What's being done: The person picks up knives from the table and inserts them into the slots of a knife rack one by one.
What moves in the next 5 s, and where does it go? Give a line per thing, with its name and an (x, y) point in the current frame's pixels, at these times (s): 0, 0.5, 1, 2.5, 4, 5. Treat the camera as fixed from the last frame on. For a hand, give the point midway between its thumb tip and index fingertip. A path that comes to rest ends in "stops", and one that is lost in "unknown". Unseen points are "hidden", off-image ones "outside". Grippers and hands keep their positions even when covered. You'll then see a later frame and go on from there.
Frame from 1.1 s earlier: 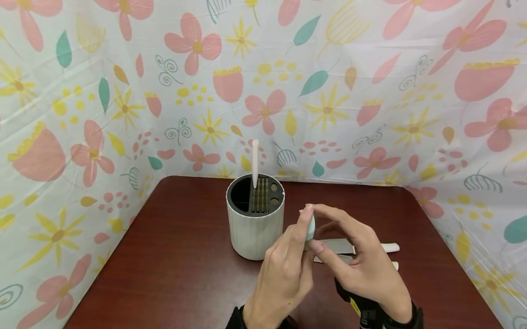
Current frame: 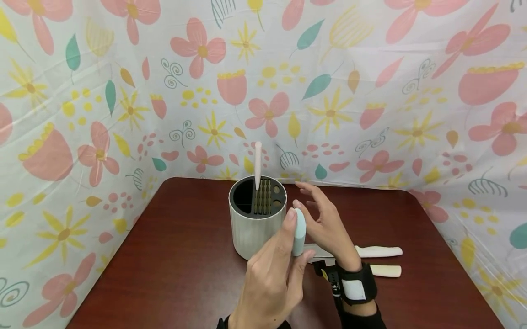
light blue-handled knife: (298, 241) (294, 241) (284, 238) (240, 215) (242, 184) (239, 180)
left hand: (312, 234) (309, 234) (299, 231) (250, 207) (252, 173) (250, 170)
right hand: (304, 194) (291, 191) (287, 190) stops

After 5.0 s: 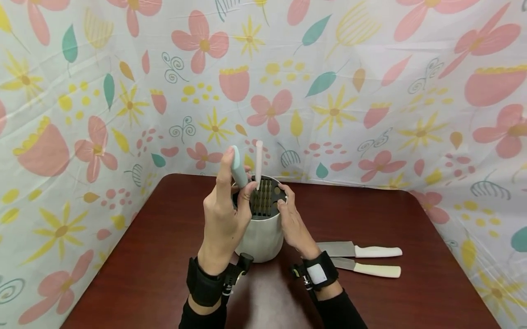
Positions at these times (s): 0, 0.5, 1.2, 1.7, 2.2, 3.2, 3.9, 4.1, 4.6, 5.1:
light blue-handled knife: (242, 180) (245, 181) (252, 178) (253, 180) (253, 182) (258, 178) (261, 173) (262, 174) stops
left hand: (254, 169) (257, 169) (261, 171) (263, 176) (264, 177) (268, 173) stops

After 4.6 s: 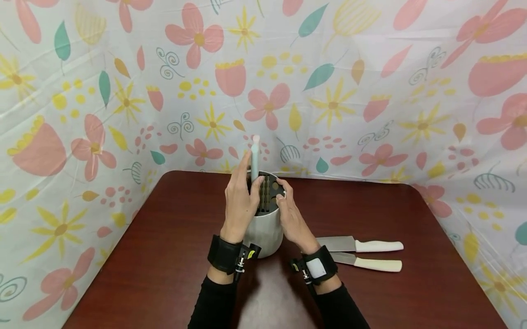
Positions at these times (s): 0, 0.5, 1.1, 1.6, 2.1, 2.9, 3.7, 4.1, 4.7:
left hand: (264, 164) (265, 166) (268, 169) (278, 187) (294, 206) (300, 233) (292, 241) (292, 244) (297, 248)
right hand: (286, 185) (285, 186) (298, 176) (307, 181) (324, 200) (333, 225) (335, 237) (337, 237) (350, 227)

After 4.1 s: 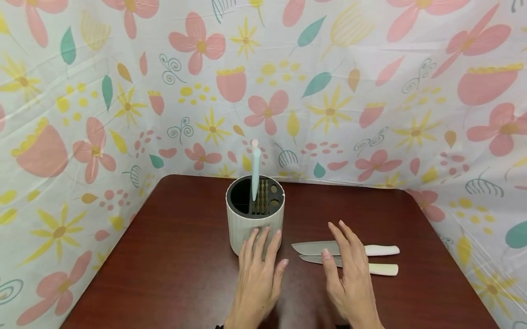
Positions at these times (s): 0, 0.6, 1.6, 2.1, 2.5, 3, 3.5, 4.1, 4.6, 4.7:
left hand: (291, 246) (297, 249) (323, 266) (331, 271) (338, 276) (343, 282) (352, 293) (358, 300) stops
right hand: (335, 239) (347, 229) (389, 220) (400, 223) (399, 226) (398, 233) (400, 242) (398, 248) (399, 245) (400, 243)

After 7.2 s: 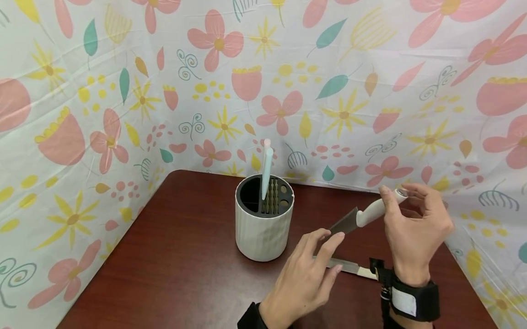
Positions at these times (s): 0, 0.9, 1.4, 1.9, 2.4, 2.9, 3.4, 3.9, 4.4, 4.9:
white-handled broad knife: (358, 218) (344, 230) (339, 230) (342, 237) (338, 238) (336, 236) (327, 236) (316, 236) (299, 233) (289, 226)
left hand: (349, 249) (346, 235) (347, 231) (341, 230) (338, 235) (334, 237) (323, 236) (324, 237) (307, 238) (298, 251)
right hand: (402, 186) (372, 194) (363, 199) (358, 205) (353, 213) (341, 220) (331, 231) (352, 216) (339, 200) (329, 197)

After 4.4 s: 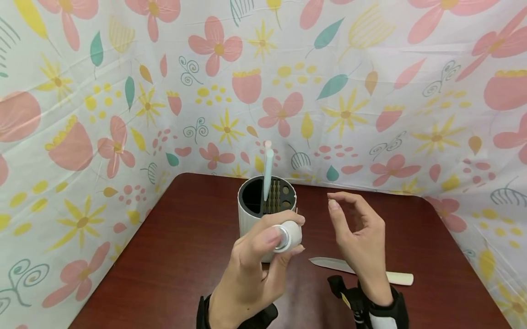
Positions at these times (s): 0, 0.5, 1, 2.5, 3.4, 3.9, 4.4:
white-handled broad knife: (291, 233) (282, 227) (276, 217) (271, 190) (271, 182) stops
left hand: (298, 238) (289, 252) (278, 245) (278, 187) (281, 180) (279, 184) (281, 179)
right hand: (338, 200) (329, 197) (304, 196) (292, 198) stops

